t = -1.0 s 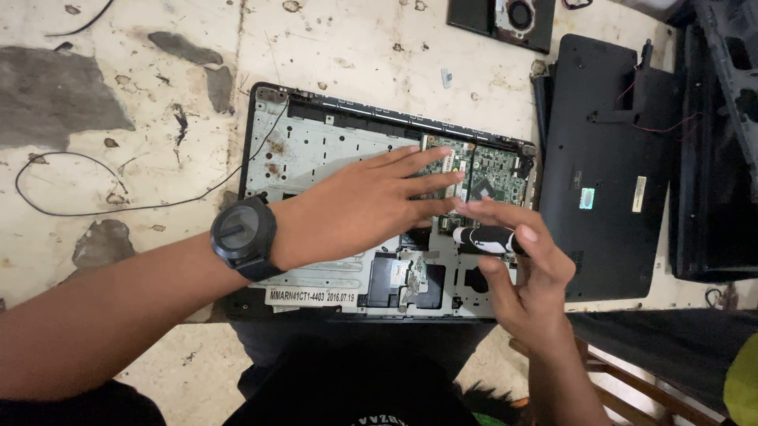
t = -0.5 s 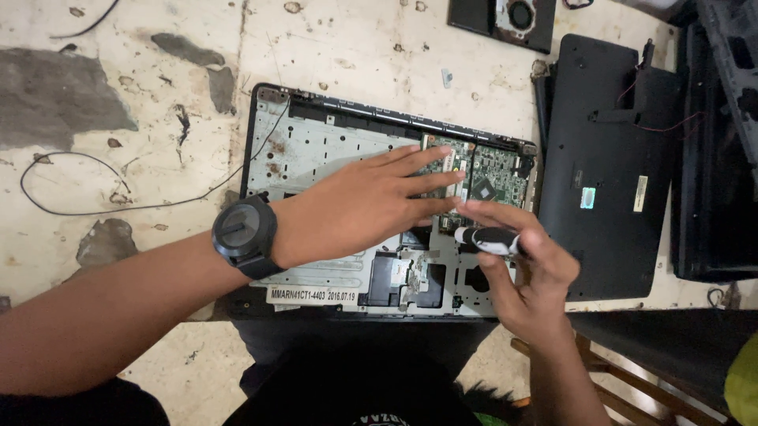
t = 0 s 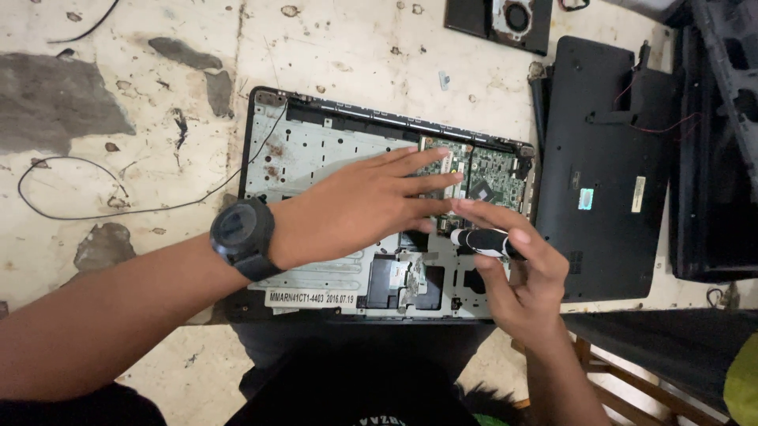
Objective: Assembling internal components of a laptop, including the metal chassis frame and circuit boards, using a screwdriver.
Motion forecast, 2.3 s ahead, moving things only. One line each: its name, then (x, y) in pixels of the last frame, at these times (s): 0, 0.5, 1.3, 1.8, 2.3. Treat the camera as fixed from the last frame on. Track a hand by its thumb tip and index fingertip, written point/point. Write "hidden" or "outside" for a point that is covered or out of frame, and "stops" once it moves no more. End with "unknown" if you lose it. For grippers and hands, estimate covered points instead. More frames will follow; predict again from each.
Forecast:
left hand: (413, 234)/(455, 205) (408, 218)/(454, 205) (399, 213)/(452, 205) (402, 212)/(455, 205) (418, 224)/(453, 206)
right hand: (484, 264)/(525, 226) (477, 262)/(525, 234) (480, 246)/(514, 239) (471, 251)/(504, 240) (471, 258)/(494, 230)

